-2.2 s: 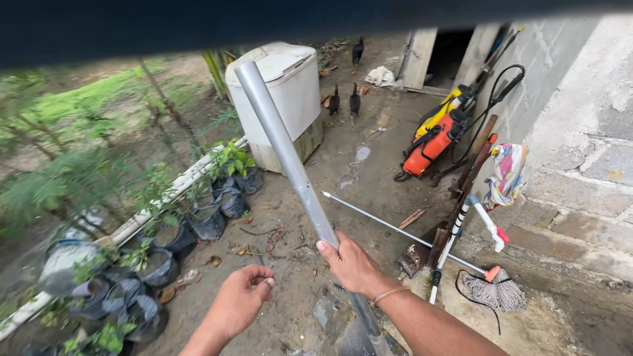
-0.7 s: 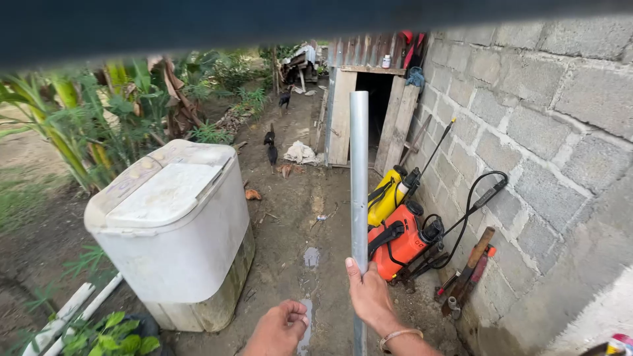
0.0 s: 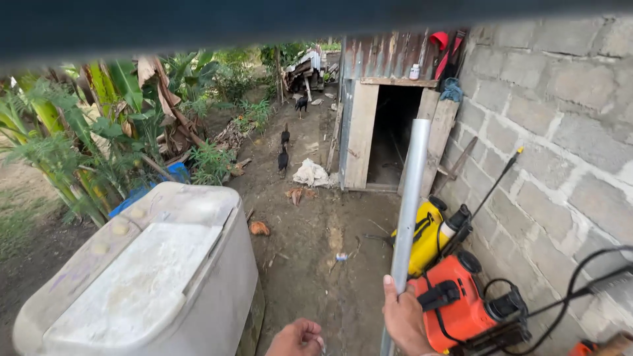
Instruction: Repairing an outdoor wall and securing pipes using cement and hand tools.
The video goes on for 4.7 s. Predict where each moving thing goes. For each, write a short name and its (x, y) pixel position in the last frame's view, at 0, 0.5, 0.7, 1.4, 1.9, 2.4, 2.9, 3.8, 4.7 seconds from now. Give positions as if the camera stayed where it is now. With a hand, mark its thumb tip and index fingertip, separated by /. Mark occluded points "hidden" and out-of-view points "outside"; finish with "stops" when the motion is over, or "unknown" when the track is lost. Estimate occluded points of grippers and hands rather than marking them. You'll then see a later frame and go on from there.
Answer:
shovel with silver metal pipe handle: (403, 252) (372, 207) (391, 199) (417, 179) (390, 178) (369, 182) (362, 208) (356, 222) (360, 246)
left hand: (316, 341)/(315, 335) (310, 277)/(312, 272) (308, 266)/(311, 262) unknown
right hand: (388, 279)/(396, 296) (361, 227)/(370, 245) (373, 218)/(381, 233) (395, 196)/(405, 214) (373, 189)/(385, 208) (348, 196)/(360, 214) (367, 181)/(377, 173) (373, 213)/(378, 212) (385, 229)/(389, 233)

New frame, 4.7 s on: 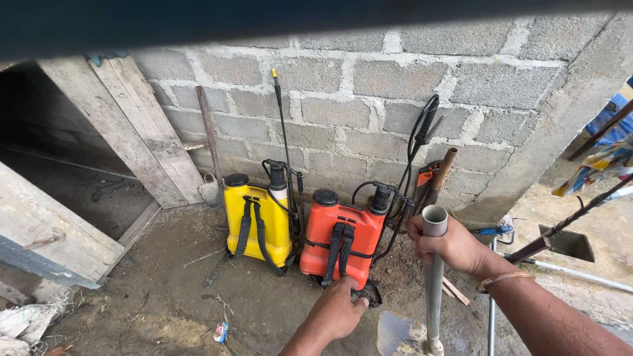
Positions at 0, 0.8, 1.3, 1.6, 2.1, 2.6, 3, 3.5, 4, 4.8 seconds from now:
shovel with silver metal pipe handle: (433, 292) (482, 271) (462, 239) (444, 217) (425, 200) (425, 196) (422, 199) (424, 190) (406, 185) (383, 191)
left hand: (364, 301)/(352, 285) (389, 278)/(375, 265) (430, 231)/(414, 225) (412, 228)/(397, 223) (403, 211)/(389, 210) (400, 206)/(388, 207) (400, 206)/(388, 207) (398, 207)/(387, 208) (378, 204)/(369, 204) (363, 189)/(357, 186)
right hand: (415, 247)/(424, 245) (502, 178)/(506, 197) (469, 183)/(471, 193) (439, 174)/(440, 182) (425, 161)/(429, 169) (428, 156)/(432, 165) (429, 166)/(430, 171) (413, 170)/(415, 169) (385, 172)/(384, 171) (364, 190)/(357, 182)

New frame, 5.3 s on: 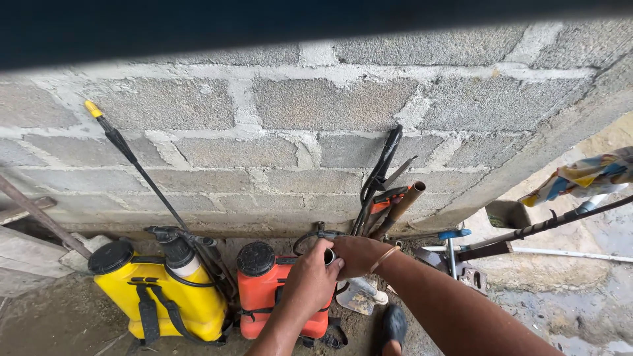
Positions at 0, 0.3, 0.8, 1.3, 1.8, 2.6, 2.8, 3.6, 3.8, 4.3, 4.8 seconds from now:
shovel with silver metal pipe handle: (360, 284) (344, 285) (342, 286) (371, 296) (417, 298) (427, 258) (425, 257) (431, 254) (426, 260) (434, 269) (441, 277)
left hand: (341, 261)/(329, 246) (315, 265)/(304, 256) (312, 284)/(310, 274) (347, 307)/(342, 301) (424, 262)/(419, 253) (430, 212)/(417, 205) (431, 214)/(417, 204) (442, 222)/(426, 211) (441, 229)/(424, 215) (454, 246)/(432, 216) (462, 248)/(447, 221)
right hand: (334, 277)/(330, 254) (312, 279)/(317, 266) (352, 277)/(339, 258) (376, 303)/(364, 275) (392, 280)/(397, 279) (398, 230)/(401, 228) (398, 236)/(398, 235) (406, 239)/(402, 234) (406, 248)/(402, 238) (418, 268)/(417, 251) (428, 260)/(425, 253)

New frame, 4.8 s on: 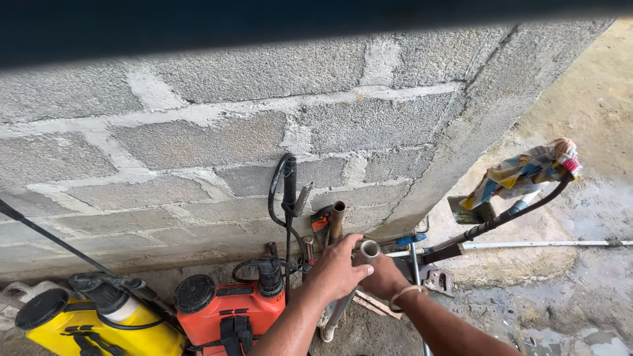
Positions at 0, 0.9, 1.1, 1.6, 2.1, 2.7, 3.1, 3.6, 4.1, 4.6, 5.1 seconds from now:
shovel with silver metal pipe handle: (341, 305) (335, 303) (336, 303) (329, 312) (329, 312) hidden hidden hidden hidden hidden hidden
left hand: (369, 269)/(357, 241) (354, 266)/(334, 229) (355, 271)/(334, 230) (340, 292)/(316, 264) (371, 324)/(365, 297) outside outside outside outside outside outside
right hand: (357, 277)/(355, 269) (336, 296)/(343, 264) (337, 292)/(346, 263) (352, 297)/(363, 258) (418, 329)/(432, 305) outside outside outside outside outside outside

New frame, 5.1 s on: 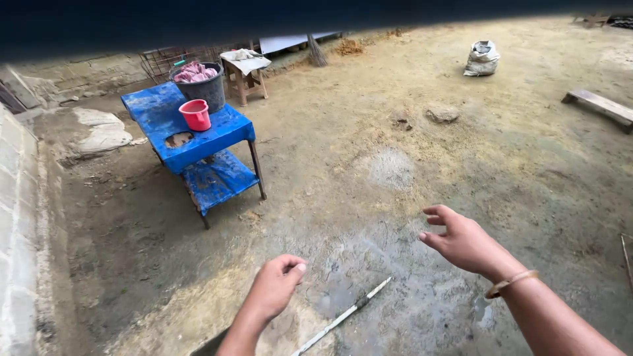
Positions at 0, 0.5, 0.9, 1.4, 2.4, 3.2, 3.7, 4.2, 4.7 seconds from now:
left hand: (304, 266)/(304, 265) (380, 161)/(376, 162) (478, 95)/(471, 94) (486, 41)/(476, 38) outside outside outside outside outside
right hand: (421, 234)/(427, 211) (472, 150)/(478, 137) (558, 92)/(565, 80) (568, 39)/(574, 30) outside outside outside outside outside

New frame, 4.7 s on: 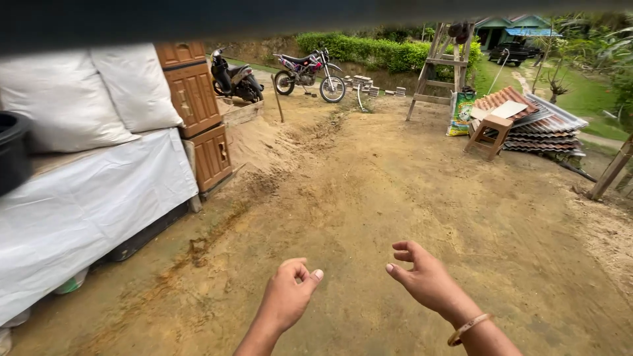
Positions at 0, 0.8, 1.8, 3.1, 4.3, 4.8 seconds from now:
hoe with wooden handle: (278, 101) (278, 101) (278, 101) (278, 101) (278, 101) (291, 91)
left hand: (319, 272)/(307, 281) (320, 170)/(317, 172) (320, 144)/(318, 146) (291, 118)/(289, 121) (292, 118)/(286, 123) (289, 111)/(289, 112)
right hand: (389, 266)/(396, 249) (370, 163)/(377, 155) (360, 133)/(366, 130) (332, 100)/(336, 97) (301, 129)/(301, 131) (296, 130)/(287, 130)

